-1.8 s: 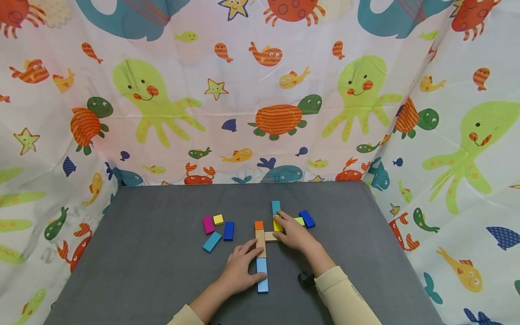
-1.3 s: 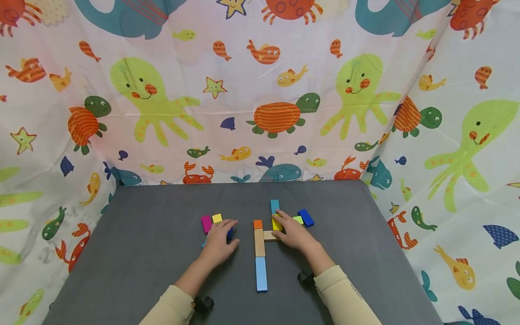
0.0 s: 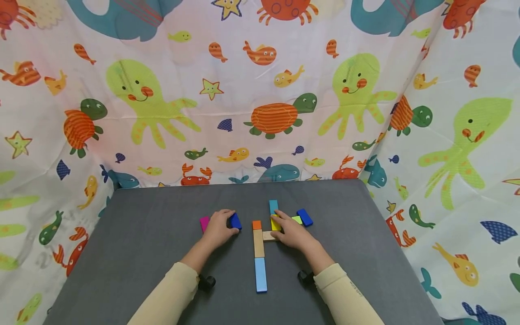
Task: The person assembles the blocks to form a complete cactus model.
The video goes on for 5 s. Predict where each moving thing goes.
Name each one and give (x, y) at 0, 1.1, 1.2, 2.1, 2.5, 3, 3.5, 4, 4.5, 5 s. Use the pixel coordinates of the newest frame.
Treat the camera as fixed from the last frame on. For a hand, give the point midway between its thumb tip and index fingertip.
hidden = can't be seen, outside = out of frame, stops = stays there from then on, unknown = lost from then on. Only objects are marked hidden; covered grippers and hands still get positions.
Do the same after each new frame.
dark blue rectangular block: (235, 221) (255, 212) stops
left hand: (240, 219) (259, 209) (259, 209) (263, 224) (266, 244) (266, 245) unknown
right hand: (272, 223) (273, 224) (273, 224) (272, 223) (272, 224) (273, 221) (287, 213) (303, 214) stops

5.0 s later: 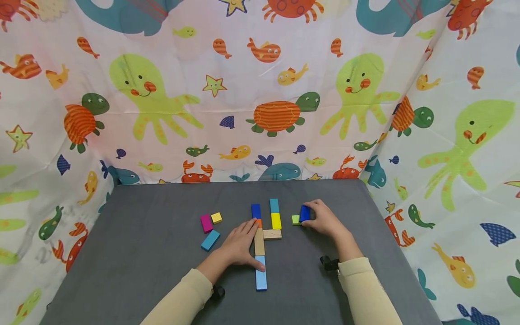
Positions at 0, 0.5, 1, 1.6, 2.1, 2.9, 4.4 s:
dark blue rectangular block: (305, 214) (295, 207) (281, 204) (267, 200) (259, 195) (255, 197) (255, 198)
right hand: (305, 212) (295, 205) (281, 202) (268, 198) (260, 193) (256, 195) (286, 205)

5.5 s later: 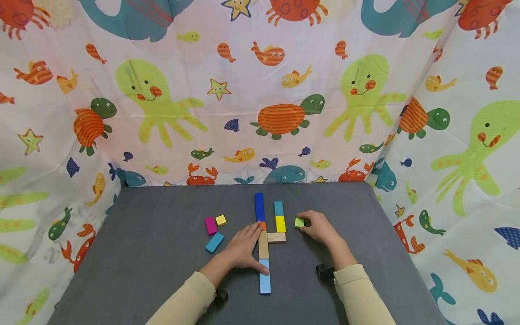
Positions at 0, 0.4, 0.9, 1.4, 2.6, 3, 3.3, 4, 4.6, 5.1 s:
lime green cube: (299, 222) (298, 215) (292, 205) (285, 199) (269, 191) (265, 190) (263, 188) (260, 188) stops
right hand: (300, 222) (299, 214) (292, 205) (287, 199) (270, 191) (266, 189) (264, 187) (262, 187) (262, 189) (264, 182)

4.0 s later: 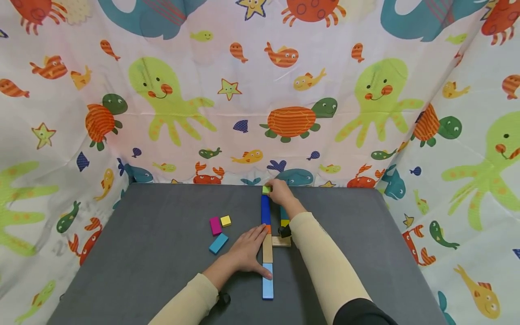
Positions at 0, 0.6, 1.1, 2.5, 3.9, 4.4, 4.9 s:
teal rectangular block: (219, 243) (219, 243) (219, 243) (219, 243) (220, 243) (228, 241) (243, 230)
right hand: (269, 189) (268, 190) (271, 184) (284, 228) stops

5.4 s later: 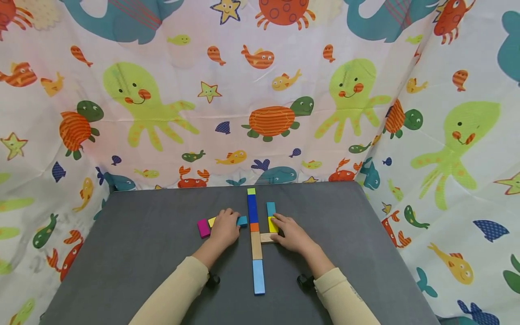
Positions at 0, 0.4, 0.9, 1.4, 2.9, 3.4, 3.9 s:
magenta rectangular block: (203, 228) (203, 228) (203, 228) hidden (200, 223) (202, 214) (220, 208)
left hand: (242, 220) (246, 221) (240, 220) (221, 221) (205, 223) (206, 214) (224, 207)

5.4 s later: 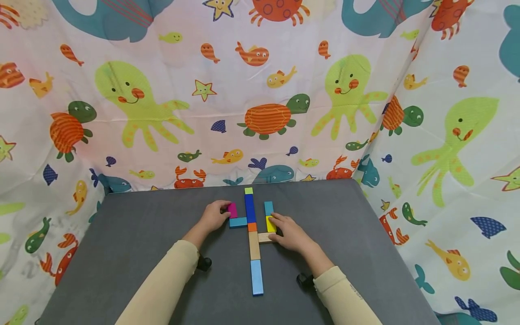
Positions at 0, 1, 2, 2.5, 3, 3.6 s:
small yellow cube: (212, 223) (212, 223) (212, 221) (213, 217) (217, 204) (226, 200)
left hand: (234, 207) (220, 202) (217, 221) (218, 217) (221, 204) (228, 199)

